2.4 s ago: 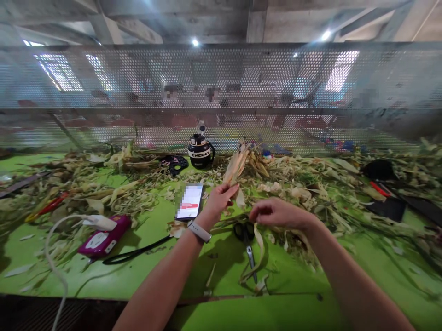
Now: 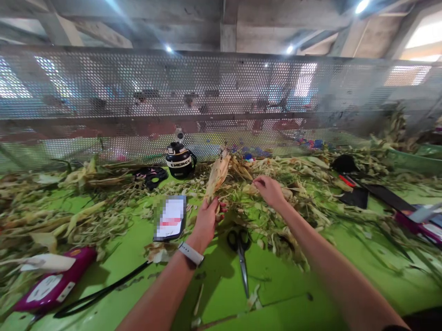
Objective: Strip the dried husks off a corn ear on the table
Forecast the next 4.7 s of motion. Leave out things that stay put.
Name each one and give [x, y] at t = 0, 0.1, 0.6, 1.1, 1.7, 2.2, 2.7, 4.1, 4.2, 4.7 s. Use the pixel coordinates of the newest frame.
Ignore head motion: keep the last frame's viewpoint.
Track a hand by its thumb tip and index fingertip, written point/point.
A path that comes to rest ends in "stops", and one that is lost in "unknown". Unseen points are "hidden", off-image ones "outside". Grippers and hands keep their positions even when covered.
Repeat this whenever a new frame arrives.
thin corn stalk with pale green husks: [220, 204] [220, 203] [237, 195] [229, 193] [231, 195] [231, 197] [222, 198] [235, 205] [234, 205] [245, 196]
left hand: [221, 198]/[218, 199] [223, 198]/[220, 201] [235, 201]/[229, 214] [227, 195]/[220, 205] [236, 203]/[230, 206] [231, 198]/[229, 203] [221, 192]/[228, 199] [222, 193]/[235, 205] [220, 193]/[234, 205] [242, 208]/[245, 206]
right hand: [256, 183]/[253, 184] [257, 178]/[256, 179] [247, 185]/[249, 186] [243, 189]/[246, 191] [241, 190]/[240, 193] [234, 198]/[237, 198] [250, 187]/[253, 179] unknown

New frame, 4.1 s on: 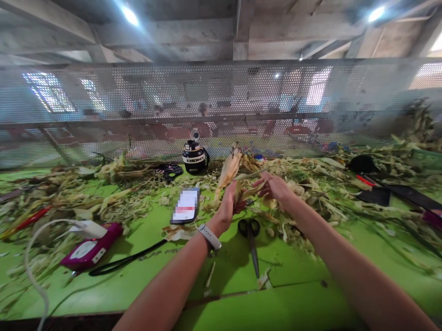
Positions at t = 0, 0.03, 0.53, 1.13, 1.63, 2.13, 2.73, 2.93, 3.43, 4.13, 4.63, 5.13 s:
thin corn stalk with pale green husks: [246, 191] [245, 192] [256, 181] [254, 183] [264, 195] [255, 195] [250, 189] [248, 190] [249, 191] [250, 195] stops
left hand: [234, 180]/[247, 193] [232, 180]/[246, 193] [253, 192]/[256, 191] [251, 190]/[246, 192] [262, 207]/[257, 213] [257, 202]/[253, 203] [249, 188]/[247, 193] [242, 185]/[240, 191] [249, 191]/[237, 199] [251, 197]/[244, 205] [252, 201]/[244, 207] [251, 201]/[249, 206]

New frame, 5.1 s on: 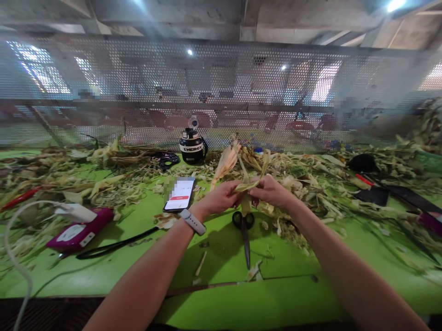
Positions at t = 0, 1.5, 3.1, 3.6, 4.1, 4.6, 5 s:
thin corn stalk with pale green husks: [247, 188] [245, 191] [244, 191] [243, 183] [231, 159] [227, 176] [242, 179]
left hand: [247, 194]/[245, 198] [236, 196]/[241, 192] [236, 198]/[240, 196] [240, 180]/[239, 189] [225, 162]/[223, 177] [232, 171]/[235, 169] [246, 181]/[246, 180]
right hand: [246, 193]/[250, 196] [247, 189]/[249, 193] [244, 195]/[244, 198] [246, 187]/[249, 190] [280, 173]/[287, 174] [268, 168]/[273, 173] [241, 184]/[247, 185]

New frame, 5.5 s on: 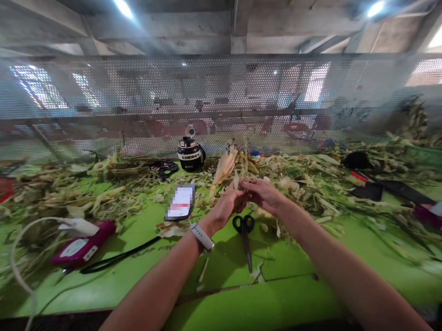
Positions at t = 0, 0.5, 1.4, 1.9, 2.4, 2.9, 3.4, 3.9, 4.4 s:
thin corn stalk with pale green husks: [240, 182] [229, 194] [248, 182] [248, 187] [219, 177] [232, 178] [235, 176] [237, 178] [241, 179]
left hand: [245, 192]/[245, 190] [229, 179]/[236, 177] [248, 187]/[250, 189] [254, 200]/[251, 206] [221, 178]/[222, 176] [237, 183]/[238, 184] [244, 186]/[245, 187] [244, 189]/[246, 188] [246, 191]/[247, 192]
right hand: [241, 185]/[239, 186] [253, 174]/[255, 176] [241, 183]/[248, 187] [248, 175]/[258, 182] [275, 206]/[267, 207] [263, 181]/[260, 185] [247, 185]/[248, 178] [252, 180]/[254, 185] [249, 185]/[249, 180]

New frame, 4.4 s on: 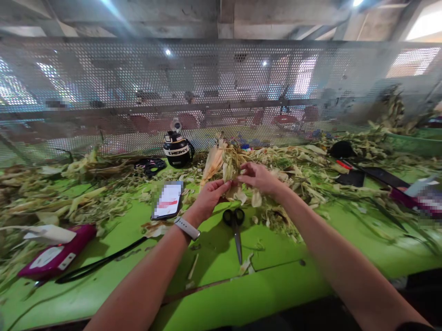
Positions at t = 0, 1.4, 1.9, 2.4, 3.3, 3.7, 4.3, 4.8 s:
thin corn stalk with pale green husks: [229, 172] [238, 174] [236, 173] [226, 170] [228, 166] [236, 170] [228, 171] [221, 167]
left hand: [235, 184]/[237, 184] [240, 187]/[243, 187] [238, 185]/[240, 183] [233, 181]/[235, 180] [232, 184]/[236, 182] [236, 191]/[237, 187] [231, 185]/[233, 183] [229, 181]/[231, 177]
right hand: [238, 177]/[238, 173] [245, 160]/[246, 164] [254, 153]/[253, 160] [234, 173]/[236, 174] [236, 171]/[241, 176] [251, 158]/[253, 157] [296, 148]/[297, 147] [234, 173]/[235, 179]

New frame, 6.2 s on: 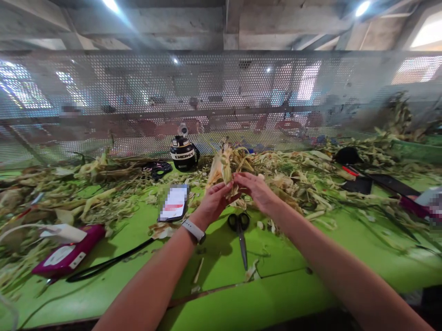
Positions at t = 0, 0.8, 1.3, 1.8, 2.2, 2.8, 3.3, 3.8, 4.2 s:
thin corn stalk with pale green husks: [227, 174] [233, 178] [237, 174] [239, 177] [245, 187] [243, 192] [232, 191] [227, 185] [225, 184]
left hand: [233, 185]/[234, 183] [241, 189]/[240, 190] [238, 190]/[242, 188] [242, 192]/[239, 193] [245, 200]/[245, 202] [238, 203]/[238, 205] [226, 194]/[232, 192] [206, 185]/[216, 178] [195, 180]/[204, 171]
right hand: [236, 177]/[235, 180] [235, 181]/[236, 181] [235, 180]/[244, 176] [234, 179]/[238, 183] [256, 165]/[258, 170] [270, 159]/[267, 159] [236, 188]/[242, 197] [248, 190]/[248, 198] [251, 191]/[250, 195]

